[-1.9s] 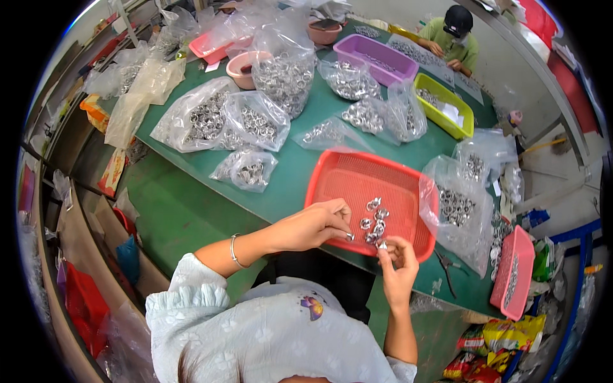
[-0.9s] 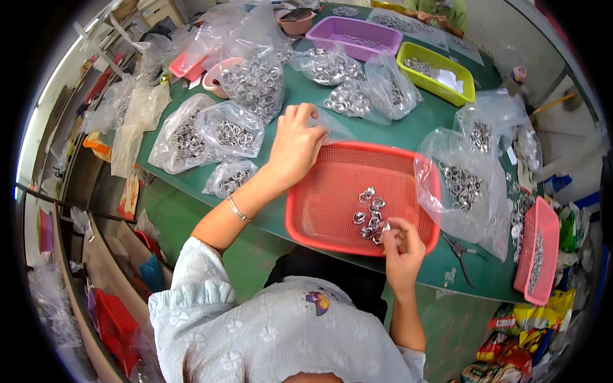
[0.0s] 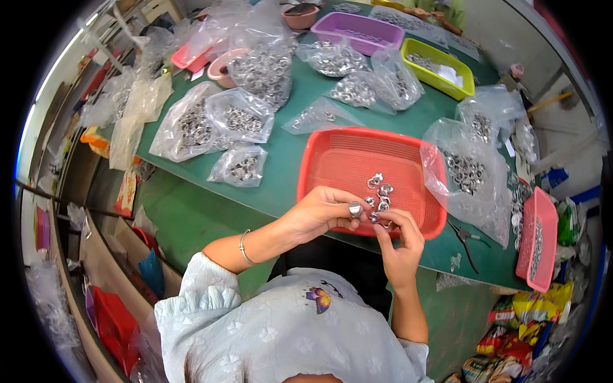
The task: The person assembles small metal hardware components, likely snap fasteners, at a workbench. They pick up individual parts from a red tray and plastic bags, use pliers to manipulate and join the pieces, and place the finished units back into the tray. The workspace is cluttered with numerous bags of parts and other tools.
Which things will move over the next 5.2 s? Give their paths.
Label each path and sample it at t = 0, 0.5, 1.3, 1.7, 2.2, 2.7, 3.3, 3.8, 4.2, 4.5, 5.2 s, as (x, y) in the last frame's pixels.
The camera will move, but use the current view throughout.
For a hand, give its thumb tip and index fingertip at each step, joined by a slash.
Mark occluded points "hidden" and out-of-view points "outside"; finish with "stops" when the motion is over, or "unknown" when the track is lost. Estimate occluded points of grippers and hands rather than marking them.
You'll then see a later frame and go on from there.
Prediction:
flat-topped silver ring: (355, 210) (315, 176) (390, 236) (527, 148) (409, 209) hidden hidden hidden hidden hidden hidden
left hand: (356, 207)/(366, 205) (313, 179)/(322, 183) (368, 226)/(376, 219) (358, 227)/(363, 217) (363, 234)/(369, 224) (366, 239)/(374, 230) (341, 239)/(365, 228) (285, 258)/(292, 262) (293, 282)/(301, 275) (299, 287)/(309, 280) (368, 193)/(365, 182)
right hand: (377, 225)/(384, 215) (380, 219)/(380, 215) (386, 243)/(398, 223) (516, 157)/(526, 147) (407, 220)/(407, 204) (358, 71)/(351, 76) (376, 327)/(394, 313) (386, 329)/(392, 319) (392, 330)/(396, 320) (393, 327)/(394, 325) (390, 306)/(393, 304)

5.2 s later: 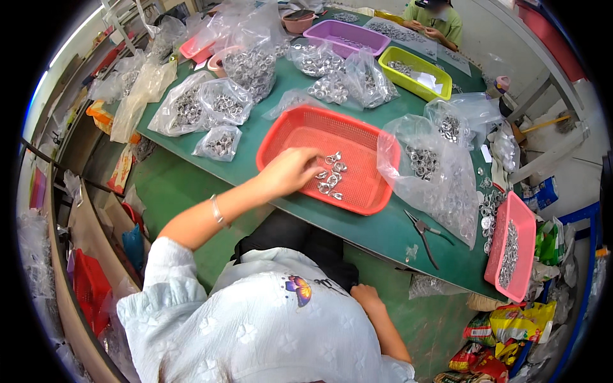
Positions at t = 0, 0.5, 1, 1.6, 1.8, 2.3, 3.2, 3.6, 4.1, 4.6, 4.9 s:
dark-handled pliers: (421, 229) (421, 229) (421, 229) (421, 229) (421, 229) (421, 229) (421, 229) (423, 230) (416, 243) (359, 209) (359, 207)
interlocked silver rings: (333, 158) (338, 153) (355, 169) (352, 174) (347, 173) (352, 176) (351, 178) (333, 161) (332, 160) (341, 184) (341, 187)
left hand: (320, 172)/(319, 162) (337, 147)/(337, 149) (343, 165)/(352, 165) (345, 182)/(353, 166) (345, 182)/(350, 167) (341, 175)/(351, 171) (337, 187)/(340, 180) (329, 169)/(330, 164) (330, 171)/(329, 163) (338, 190)/(341, 174) (336, 194)/(345, 180)
right hand: (351, 298)/(355, 297) (424, 254)/(424, 248) (359, 182)/(363, 167) (356, 177)/(358, 167) (357, 175)/(358, 166) (361, 172)/(358, 163) (360, 174)/(362, 167) (419, 235)/(430, 229) (413, 250)/(422, 235) (356, 228)/(367, 202) (357, 225)/(367, 201)

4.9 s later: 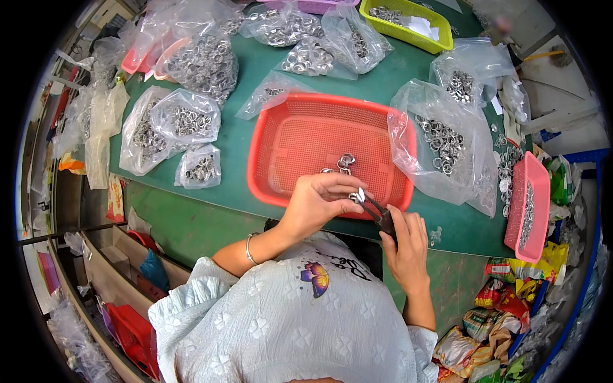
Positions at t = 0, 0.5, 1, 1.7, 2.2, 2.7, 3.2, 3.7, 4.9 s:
dark-handled pliers: (382, 216) (378, 219) (381, 217) (381, 213) (415, 214) (442, 207) stops
interlocked silver rings: (358, 195) (375, 215) (380, 211) (381, 209) (355, 166) (356, 171) (372, 194) (365, 196) (365, 197)
left hand: (355, 207)/(361, 186) (369, 226)/(377, 209) (368, 221)/(380, 204) (373, 222)/(381, 201) (352, 178)/(359, 159) (356, 186)/(363, 163) (368, 202)/(382, 188) (363, 204)/(374, 187) (360, 207)/(367, 189)
right hand: (381, 232)/(389, 206) (382, 230)/(388, 201) (388, 219)/(392, 210) (397, 213)/(398, 214) (422, 221)/(423, 208) (438, 215)/(449, 198) (372, 204)/(374, 195) (371, 206)/(377, 201) (376, 193)/(374, 180)

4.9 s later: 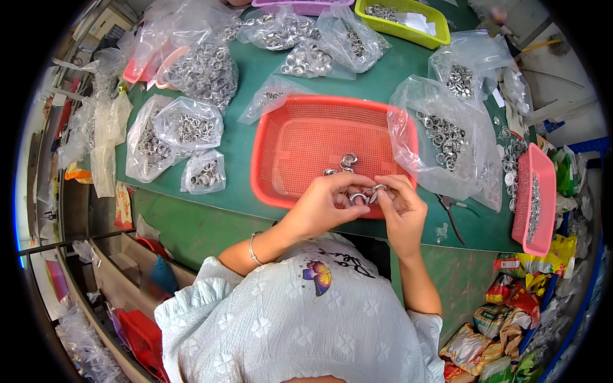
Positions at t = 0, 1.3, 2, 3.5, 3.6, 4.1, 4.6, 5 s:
interlocked silver rings: (368, 196) (368, 202) (358, 177) (322, 164) (331, 168) (346, 179) (344, 181) (345, 195)
left hand: (363, 206)/(370, 188) (366, 195)/(377, 197) (352, 167)/(369, 175) (310, 165)/(330, 156) (316, 167)/(337, 158) (321, 181)/(330, 172) (324, 186)/(327, 181) (332, 193)/(334, 196)
right hand: (378, 191)/(376, 179) (378, 200)/(377, 193) (379, 207)/(373, 204) (327, 181)/(331, 167) (327, 180)/(335, 163) (343, 184)/(343, 168) (342, 187)/(346, 174) (338, 196)/(342, 182)

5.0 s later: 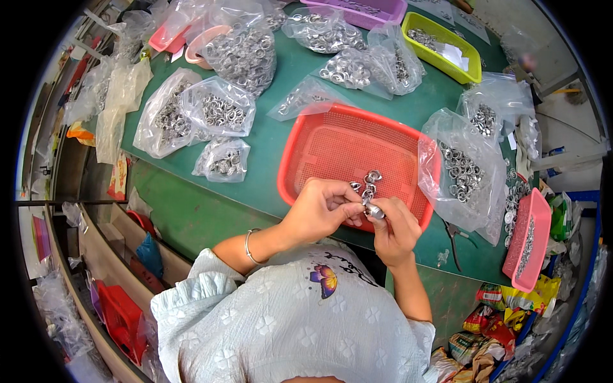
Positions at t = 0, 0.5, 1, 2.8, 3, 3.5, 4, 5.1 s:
interlocked silver rings: (374, 211) (383, 197) (384, 199) hidden hidden hidden hidden hidden
silver ring cluster: hidden (371, 212) (371, 212) (371, 210) (369, 210) (381, 198) (385, 200) (387, 203)
left hand: (360, 206)/(361, 210) (360, 187)/(366, 188) (365, 193)/(373, 188) (343, 181)/(353, 167) (345, 179)/(353, 167) (370, 202)/(380, 182) (376, 197)/(379, 192) (382, 210)/(390, 197)
right hand: (367, 211)/(374, 198) (378, 206)/(379, 190) (378, 204)/(388, 193) (374, 211)/(376, 198) (374, 213)/(374, 203) (389, 198)/(384, 189) (391, 208)/(389, 192) (397, 202)/(389, 211)

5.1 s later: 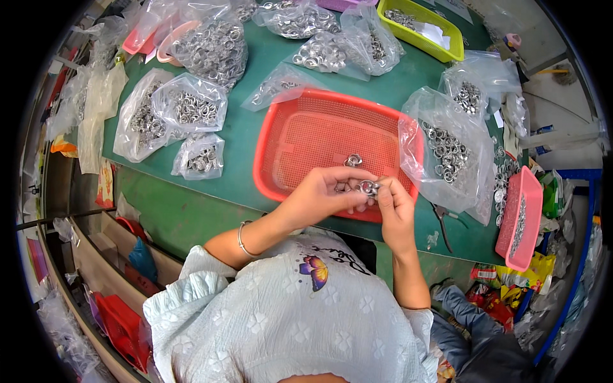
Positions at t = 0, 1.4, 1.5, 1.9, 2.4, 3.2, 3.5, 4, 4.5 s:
left hand: (364, 196)/(372, 182) (356, 194)/(371, 173) (352, 190)/(369, 163) (332, 163)/(346, 133) (296, 93)/(304, 82) (266, 83)/(288, 66) (331, 120)/(343, 96) (367, 192)/(376, 175) (365, 189)/(370, 174)
right hand: (379, 187)/(371, 197) (368, 189)/(367, 170) (377, 184)/(370, 171) (389, 179)/(377, 173) (381, 182)/(370, 174) (381, 181)/(369, 174) (387, 183)/(374, 177) (390, 208)/(392, 199) (438, 222)/(450, 212)

